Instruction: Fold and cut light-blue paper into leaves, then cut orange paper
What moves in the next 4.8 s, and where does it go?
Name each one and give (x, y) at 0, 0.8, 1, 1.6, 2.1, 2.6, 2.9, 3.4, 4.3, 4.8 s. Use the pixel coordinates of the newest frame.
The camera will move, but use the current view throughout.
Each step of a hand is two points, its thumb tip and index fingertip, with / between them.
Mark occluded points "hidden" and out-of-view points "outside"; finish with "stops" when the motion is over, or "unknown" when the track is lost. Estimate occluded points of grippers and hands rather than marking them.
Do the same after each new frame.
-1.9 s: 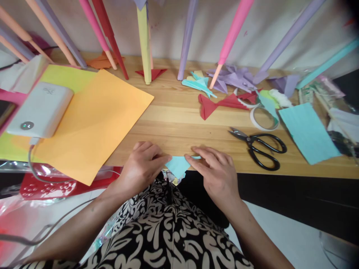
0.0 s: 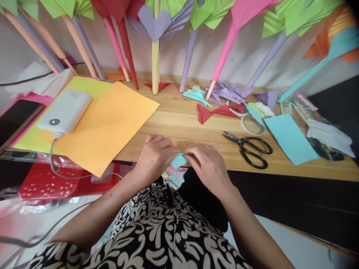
left hand: (180, 151)/(178, 155) (175, 159)/(176, 162) (177, 160)/(177, 163) (168, 157)/(168, 161) (167, 156)/(165, 160) (162, 153)/(158, 159) (159, 160)/(159, 163) (178, 175)/(185, 169) (161, 173)/(171, 167) (173, 166)/(174, 163)
right hand: (186, 155)/(185, 155) (186, 160)/(185, 163) (184, 161)/(184, 163) (189, 160)/(190, 164) (189, 159)/(192, 163) (192, 159)/(193, 163) (191, 159)/(193, 164) (197, 159)/(198, 163) (190, 165)/(184, 161) (189, 166)/(187, 169)

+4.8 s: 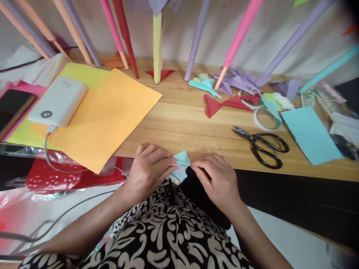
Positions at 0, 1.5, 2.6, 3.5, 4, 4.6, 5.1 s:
small folded light-blue paper leaf: (182, 159) (181, 155) (182, 155) (181, 158) (184, 155) (181, 151) (180, 150)
left hand: (176, 164)/(177, 162) (175, 146)/(179, 151) (160, 154)/(169, 151) (174, 151)/(178, 148) (183, 147)/(177, 151) (176, 155)/(176, 158) (174, 153)/(173, 155)
right hand: (194, 165)/(191, 168) (190, 150)/(187, 151) (224, 155)/(209, 145) (189, 152)/(190, 155) (192, 150)/(188, 150) (190, 157)/(188, 160) (187, 156)/(188, 160)

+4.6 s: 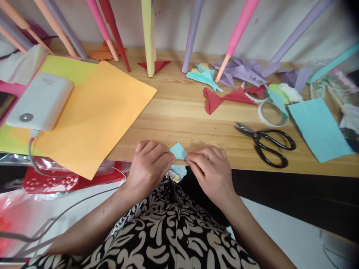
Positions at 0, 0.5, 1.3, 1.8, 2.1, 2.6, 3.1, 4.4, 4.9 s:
small folded light-blue paper leaf: (179, 152) (178, 152) (176, 151) (178, 152) (178, 151) (177, 152) (177, 163) (178, 156) (178, 157)
left hand: (173, 157)/(174, 160) (171, 155)/(170, 157) (163, 163)/(170, 161) (172, 176)/(183, 167) (174, 176)/(184, 167) (161, 173)/(171, 163) (171, 167)/(173, 168) (168, 157)/(176, 155) (156, 157)/(168, 154)
right hand: (188, 159)/(187, 162) (185, 158)/(187, 161) (183, 154)/(187, 160) (196, 155)/(198, 161) (193, 170)/(188, 160) (189, 166)/(182, 159) (189, 167)/(187, 169) (191, 161)/(180, 155) (219, 162)/(199, 154)

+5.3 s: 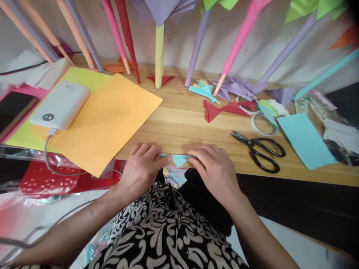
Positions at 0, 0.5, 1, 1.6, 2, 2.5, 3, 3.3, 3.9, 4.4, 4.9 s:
small folded light-blue paper leaf: (179, 159) (178, 160) (189, 154) (180, 155) (180, 155) (180, 154) (178, 154) stops
left hand: (162, 157)/(172, 156) (155, 153)/(164, 153) (182, 151)/(181, 155) (176, 158)/(175, 163) (176, 156)/(173, 159) (174, 153)/(171, 157) (175, 177)/(185, 170) (174, 175)/(184, 167) (167, 173)/(177, 165) (159, 170)/(168, 163) (160, 169)/(167, 164)
right hand: (191, 158)/(189, 155) (187, 157)/(188, 161) (194, 153)/(191, 154) (188, 161)/(186, 163) (186, 159)/(188, 162) (187, 157)/(188, 161) (186, 157)/(188, 162) (198, 160)/(198, 164) (187, 175)/(183, 157) (212, 178)/(211, 162) (183, 166)/(179, 159)

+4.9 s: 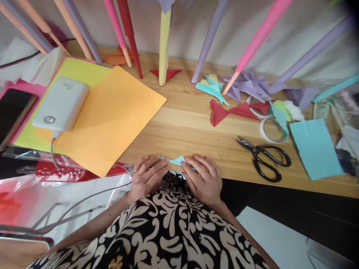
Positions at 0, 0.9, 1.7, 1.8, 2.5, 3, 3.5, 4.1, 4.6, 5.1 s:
small folded light-blue paper leaf: (178, 161) (187, 160) (188, 158) (188, 157) (190, 153) (191, 154) (194, 160) (206, 159) (203, 164) (202, 158)
left hand: (161, 172)/(168, 168) (199, 164)/(194, 162) (195, 154)/(185, 159) (195, 155)/(186, 159) (167, 131)/(173, 135) (195, 154)/(189, 159) (200, 159)/(192, 162) (200, 166)/(196, 170) (198, 170)/(189, 174) (199, 167)/(191, 170)
right hand: (184, 171)/(181, 165) (198, 165)/(195, 168) (213, 166)/(206, 161) (205, 165)/(198, 161) (197, 161)/(196, 167) (198, 164)/(196, 170) (211, 173)/(204, 173) (204, 163)/(204, 168) (233, 142)/(227, 146) (201, 166)/(198, 167)

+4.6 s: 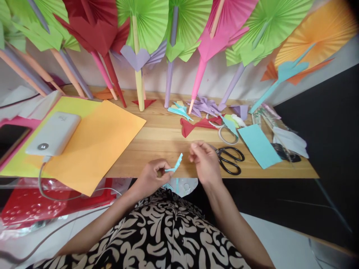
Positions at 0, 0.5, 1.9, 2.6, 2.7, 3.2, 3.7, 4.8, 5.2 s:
small folded light-blue paper leaf: (176, 166) (173, 161) (164, 160) (157, 163) (157, 164) (158, 162) (167, 158) (206, 93) (206, 93)
left hand: (173, 172)/(167, 176) (173, 168)/(168, 173) (169, 159)/(168, 162) (163, 157)/(159, 160) (162, 157)/(159, 160) (162, 155)/(158, 159) (161, 156)/(160, 160) (163, 158)/(162, 163) (163, 159)/(162, 162)
right hand: (191, 145)/(191, 150) (172, 166)/(173, 169) (168, 164)/(165, 159) (166, 169)/(169, 175) (167, 172)/(169, 177) (179, 170)/(174, 166) (172, 163)/(171, 168) (220, 100)/(216, 95) (236, 116)/(235, 112)

